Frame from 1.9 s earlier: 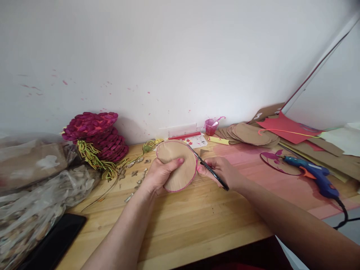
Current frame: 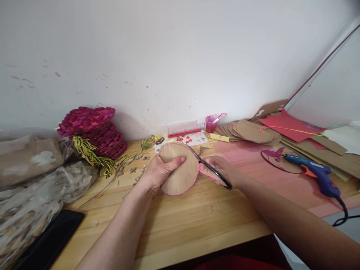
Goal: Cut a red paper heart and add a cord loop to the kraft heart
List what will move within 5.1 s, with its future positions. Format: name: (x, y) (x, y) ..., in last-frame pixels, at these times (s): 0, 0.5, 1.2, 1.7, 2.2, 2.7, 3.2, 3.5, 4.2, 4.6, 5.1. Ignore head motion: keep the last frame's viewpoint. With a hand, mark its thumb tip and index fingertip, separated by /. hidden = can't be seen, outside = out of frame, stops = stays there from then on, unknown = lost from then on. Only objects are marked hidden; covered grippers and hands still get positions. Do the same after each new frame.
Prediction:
kraft cardboard heart with red backing: (179, 168) (178, 168) (176, 169) (180, 172) (179, 172) (177, 173) (179, 178) (178, 178) (182, 154) (179, 149) (183, 150)
black-handled scissors: (209, 167) (209, 168) (208, 168) (210, 169) (210, 170) (207, 170) (210, 172) (208, 171) (212, 160) (210, 159) (214, 159)
left hand: (186, 158)/(183, 153) (185, 158)/(182, 153) (183, 160)/(180, 155) (188, 166)/(185, 158) (186, 166)/(184, 160) (183, 159)/(183, 158) (187, 165)/(188, 165) (186, 165)/(187, 165) (173, 147)/(174, 151) (185, 153)/(174, 145) (190, 157)/(177, 143)
right hand: (196, 168)/(212, 173) (196, 169)/(214, 173) (195, 172)/(212, 176) (197, 172)/(212, 176) (196, 171)/(214, 176) (195, 174)/(212, 175) (195, 176)/(213, 177) (195, 176)/(213, 176) (198, 160)/(208, 167) (198, 157)/(209, 166) (202, 153)/(211, 168)

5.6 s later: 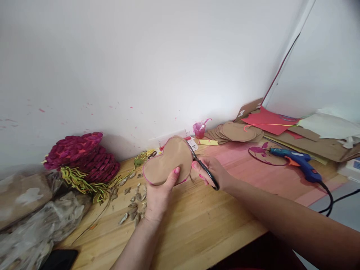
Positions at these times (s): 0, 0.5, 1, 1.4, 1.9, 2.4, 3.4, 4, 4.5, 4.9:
kraft cardboard heart with red backing: (170, 162) (170, 161) (171, 162) (172, 162) (171, 162) (171, 162) (172, 164) (170, 163) (162, 160) (167, 164)
left hand: (178, 168)/(163, 156) (177, 168)/(163, 155) (178, 169)/(169, 157) (180, 170)/(170, 157) (179, 169)/(168, 156) (177, 169)/(167, 156) (178, 171)/(170, 157) (176, 172)/(165, 154) (165, 162)/(160, 156) (176, 166)/(165, 156)

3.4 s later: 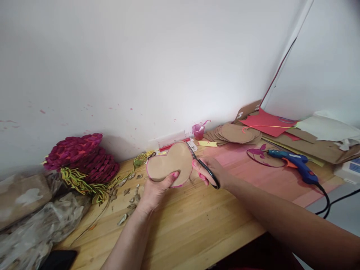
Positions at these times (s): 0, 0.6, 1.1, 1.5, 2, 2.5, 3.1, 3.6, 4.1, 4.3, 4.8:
kraft cardboard heart with red backing: (172, 165) (169, 164) (161, 161) (166, 165) (165, 164) (162, 163) (159, 163) (156, 161) (162, 164) stops
black-handled scissors: (203, 165) (202, 166) (197, 169) (200, 167) (200, 169) (199, 169) (198, 170) stops
left hand: (178, 173)/(169, 158) (175, 173)/(164, 155) (164, 163)/(160, 158) (175, 168)/(165, 157) (174, 167)/(162, 156) (170, 167)/(159, 154) (165, 169)/(156, 154) (160, 163)/(155, 156) (166, 168)/(162, 160) (165, 167)/(161, 160) (163, 167)/(158, 157)
right hand: (191, 163)/(202, 172) (190, 164)/(204, 173) (185, 170)/(199, 178) (187, 166)/(201, 174) (188, 166)/(203, 174) (187, 168)/(203, 176) (186, 171)/(203, 178) (185, 175)/(198, 179) (187, 171)/(202, 178) (188, 170)/(203, 179) (186, 176)/(202, 180)

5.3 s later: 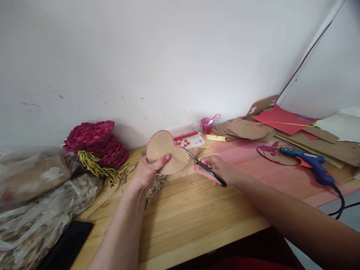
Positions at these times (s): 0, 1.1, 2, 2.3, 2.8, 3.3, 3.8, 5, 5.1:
kraft cardboard heart with red backing: (167, 154) (166, 151) (170, 151) (170, 151) (175, 153) (172, 156) (169, 157) stops
black-handled scissors: (205, 167) (205, 160) (206, 159) (206, 159) (208, 155) (204, 163) (204, 168) stops
left hand: (169, 156)/(165, 148) (169, 153)/(162, 145) (174, 153)/(165, 146) (175, 154)/(167, 147) (179, 155)/(174, 150) (174, 153)/(167, 148) (170, 153)/(165, 147) stops
right hand: (193, 171)/(209, 173) (194, 163)/(205, 169) (193, 158)/(205, 167) (194, 158)/(205, 168) (196, 157)/(206, 163) (193, 168)/(206, 172) (193, 174)/(208, 176) stops

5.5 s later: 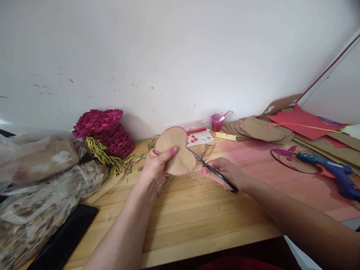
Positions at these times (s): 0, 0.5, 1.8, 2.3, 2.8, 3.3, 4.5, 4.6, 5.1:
kraft cardboard heart with red backing: (175, 153) (175, 153) (176, 151) (189, 164) (188, 152) (169, 143) (180, 155) stops
black-handled scissors: (211, 170) (210, 170) (209, 170) (220, 147) (218, 149) (213, 168) (215, 180) stops
left hand: (178, 148)/(172, 141) (179, 149)/(172, 141) (177, 147)/(172, 141) (191, 162)/(188, 155) (184, 151)/(177, 140) (164, 141)/(156, 131) (178, 151)/(174, 137) stops
right hand: (199, 172)/(218, 178) (199, 174)/(214, 178) (196, 173)/(211, 175) (207, 150)/(212, 159) (205, 152)/(211, 159) (206, 178)/(220, 175) (205, 189)/(218, 183) stops

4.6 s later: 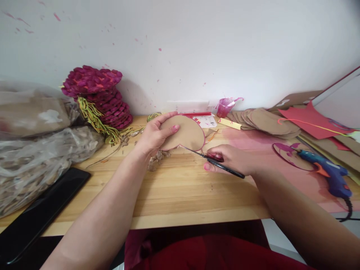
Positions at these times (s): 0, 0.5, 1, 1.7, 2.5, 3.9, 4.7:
right hand: (204, 169)/(217, 165) (202, 171)/(217, 166) (201, 171)/(217, 166) (200, 169)/(217, 164) (198, 169)/(216, 165) (198, 170)/(215, 166) (196, 169)/(214, 167)

